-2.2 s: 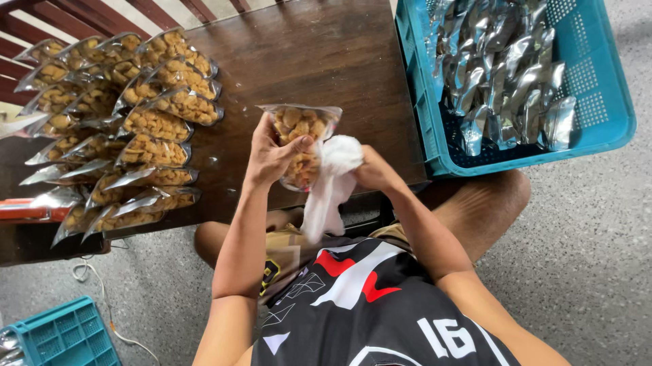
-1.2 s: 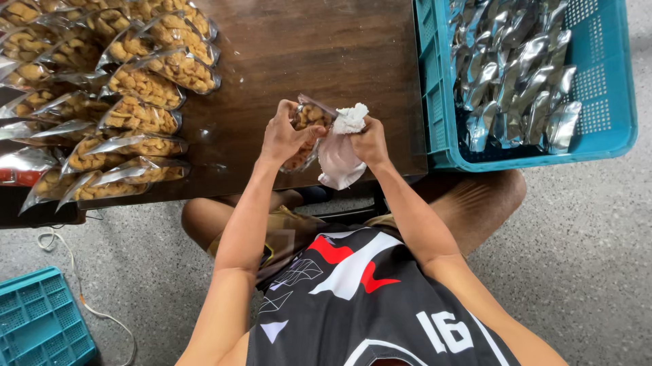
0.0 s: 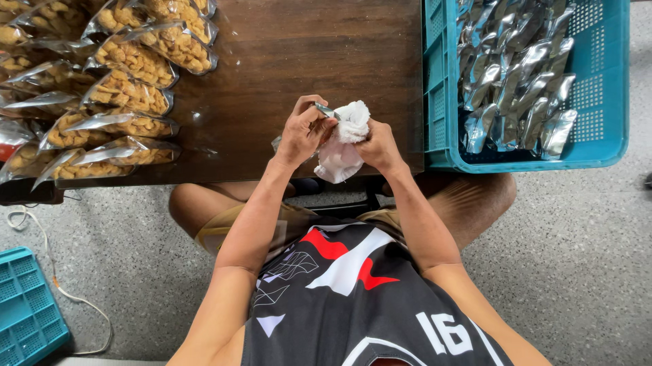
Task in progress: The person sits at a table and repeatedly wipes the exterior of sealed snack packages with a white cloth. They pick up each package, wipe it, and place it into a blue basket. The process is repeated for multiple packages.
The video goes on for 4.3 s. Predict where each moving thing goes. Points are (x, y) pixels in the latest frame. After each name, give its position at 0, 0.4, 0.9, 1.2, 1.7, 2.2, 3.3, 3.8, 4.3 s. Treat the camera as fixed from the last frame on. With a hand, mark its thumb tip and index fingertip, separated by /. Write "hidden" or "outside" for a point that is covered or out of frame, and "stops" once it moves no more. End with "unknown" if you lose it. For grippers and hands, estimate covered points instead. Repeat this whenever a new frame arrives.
white cloth: (344, 140) (346, 140) (335, 137) (325, 132) (269, 115) (390, 107) (512, 106) (341, 74) (351, 113)
clear and silver snack pouch: (309, 132) (308, 133) (290, 134) (272, 136) (222, 128) (183, 74) (192, 75) stops
clear and silver snack pouch: hidden hidden hidden hidden hidden hidden (512, 100) (351, 96) (347, 96)
left hand: (333, 120)/(326, 123) (333, 121)/(324, 119) (315, 117)/(317, 106) (301, 121)/(302, 113) (269, 129)/(228, 107) (224, 74)/(202, 78) (509, 101)/(493, 101) (361, 90)/(356, 94) (325, 108)/(331, 101)
right hand: (349, 135)/(346, 122) (348, 137)/(345, 126) (336, 122)/(338, 116) (329, 122)/(327, 110) (269, 119)/(262, 104) (393, 100)/(386, 82) (458, 128)/(495, 97) (338, 112)/(365, 69) (336, 130)/(343, 99)

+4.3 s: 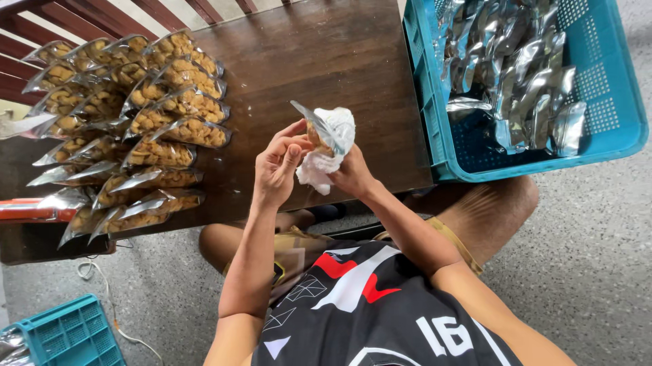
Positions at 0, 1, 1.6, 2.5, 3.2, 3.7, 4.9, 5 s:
white cloth: (329, 145) (335, 154) (341, 158) (334, 165) (338, 167) (329, 167) (359, 139) (393, 134)
clear and silver snack pouch: (319, 132) (291, 166) (308, 152) (299, 163) (300, 164) (283, 169) (204, 145) (205, 138)
left hand: (294, 147)/(302, 139) (308, 171)/(292, 153) (310, 142)/(295, 134) (319, 143)/(317, 150) (324, 154)/(319, 153) (308, 153)/(307, 150) (176, 152)/(185, 145) (187, 154)/(193, 147)
right hand: (318, 162)/(320, 134) (322, 152)/(317, 141) (342, 151)/(337, 147) (333, 162)/(332, 150) (339, 162)/(338, 151) (329, 156)/(333, 150) (400, 138)/(372, 119) (432, 139)/(404, 115)

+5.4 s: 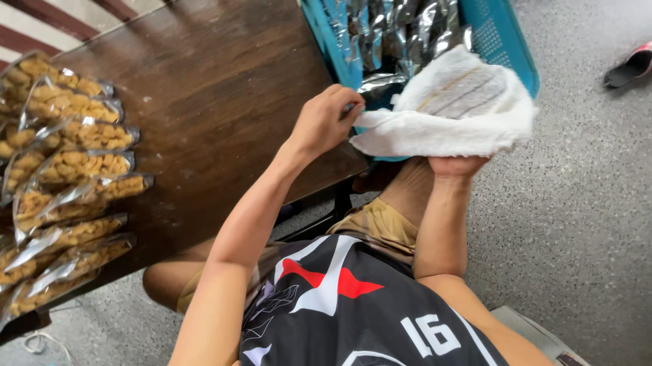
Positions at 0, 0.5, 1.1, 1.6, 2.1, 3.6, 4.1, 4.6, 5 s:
white cloth: (458, 110) (456, 103) (393, 99) (226, 119) (227, 146) (259, 153) (262, 159) stops
clear and silver snack pouch: (381, 85) (368, 84) (355, 69) (229, 137) (224, 156) (225, 180) (225, 161) (220, 165) (224, 169)
left hand: (355, 106)/(355, 103) (387, 68)/(386, 85) (346, 95)/(351, 97) (230, 160)/(242, 146) (225, 171)/(232, 165) (245, 175)/(218, 161) (233, 151)/(228, 156) (236, 146)/(236, 151) (244, 155)/(240, 154)
right hand: (504, 129)/(476, 84) (483, 114)/(463, 85) (359, 119)/(385, 68) (240, 170)/(231, 128) (231, 177)/(229, 135) (258, 163)/(252, 157) (264, 164)/(259, 161) (258, 172)/(256, 161) (264, 161)/(263, 153)

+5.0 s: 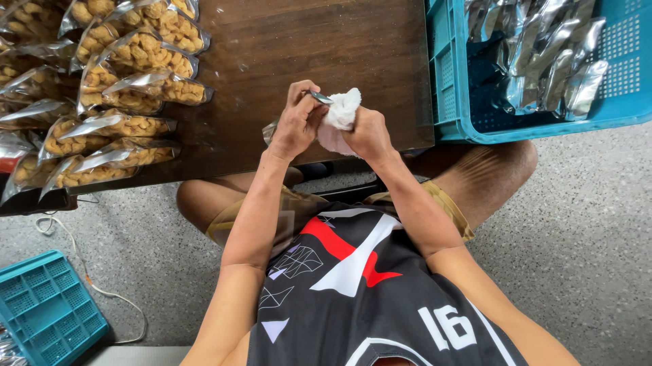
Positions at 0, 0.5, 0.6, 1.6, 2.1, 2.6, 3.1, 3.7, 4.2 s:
white cloth: (339, 119) (332, 120) (328, 119) (330, 85) hidden hidden hidden (310, 91) (590, 106)
clear and silver snack pouch: (301, 115) (285, 121) (279, 122) (167, 115) (260, 120) (266, 116) (170, 128) (141, 104) (141, 104)
left hand: (325, 107)/(322, 105) (310, 108)/(309, 98) (304, 112)/(304, 100) (145, 131)/(150, 123) (373, 73)/(365, 63) (284, 131)/(236, 111) (210, 128)/(165, 124) (216, 98)/(201, 98) (526, 43)/(532, 39)
right hand: (340, 120)/(342, 111) (328, 109)/(330, 104) (325, 110)/(327, 106) (343, 73)/(327, 62) unknown

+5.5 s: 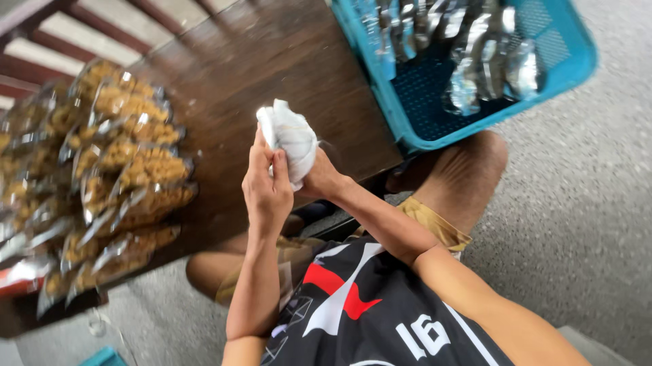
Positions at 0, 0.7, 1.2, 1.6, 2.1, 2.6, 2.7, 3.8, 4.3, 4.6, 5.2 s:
white cloth: (290, 140) (305, 145) (307, 152) (300, 188) (300, 162) (309, 158) (307, 158) (295, 162) (255, 177) (222, 189) (418, 103)
clear and silver snack pouch: (280, 147) (268, 166) (271, 165) (245, 173) (266, 177) (275, 164) (275, 162) (253, 179) (206, 194) (167, 205) (165, 204)
clear and silver snack pouch: (464, 89) (464, 89) (464, 89) (464, 89) (464, 89) (464, 89) (464, 89) (464, 89) (464, 89) (464, 89) (473, 79)
left hand: (281, 153)/(276, 144) (263, 181)/(262, 188) (247, 184)/(243, 168) (253, 164)/(239, 149) (278, 178)/(263, 162) (267, 152)/(252, 145) (262, 149)/(256, 154) (271, 167)/(268, 165) (202, 192)/(201, 191) (157, 217)/(160, 210) (314, 134)/(317, 126)
right hand: (278, 170)/(275, 136) (275, 180)/(277, 147) (291, 183)/(283, 153) (302, 180)/(295, 165) (291, 170)/(286, 158) (304, 160)/(300, 153) (302, 161)/(298, 154) (291, 167)/(291, 157) (252, 183)/(249, 171) (235, 179)/(228, 170) (428, 84)/(428, 68)

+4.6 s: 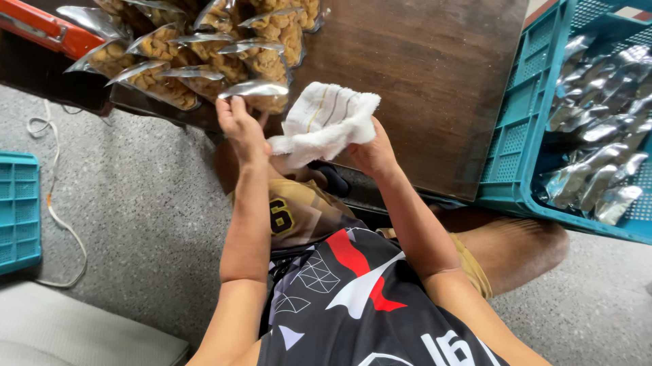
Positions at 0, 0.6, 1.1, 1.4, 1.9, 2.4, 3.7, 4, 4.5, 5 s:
white cloth: (326, 122) (546, 175) (617, 241) (637, 238) (554, 166) (469, 152) (437, 156) (438, 156) (426, 160) (429, 164)
clear and silver snack pouch: (570, 181) (587, 182) (601, 183) (610, 184) (586, 158) (467, 135) (418, 155) (423, 162) (400, 134) (400, 135)
left hand: (236, 99)/(241, 95) (465, 140)/(472, 136) (560, 187)/(571, 185) (590, 171)/(579, 165) (549, 174)/(535, 172) (466, 153)/(462, 149) (421, 174)/(418, 142) (432, 181)/(423, 150) (432, 131)/(413, 124) (429, 128)/(420, 132)
right hand: (350, 123)/(340, 108) (575, 169)/(573, 154) (605, 228)/(622, 232) (619, 221)/(640, 225) (496, 152)/(523, 138) (425, 160)/(452, 134) (421, 167)/(433, 150) (428, 166)/(434, 153) (424, 161)/(423, 157) (425, 167)/(427, 155)

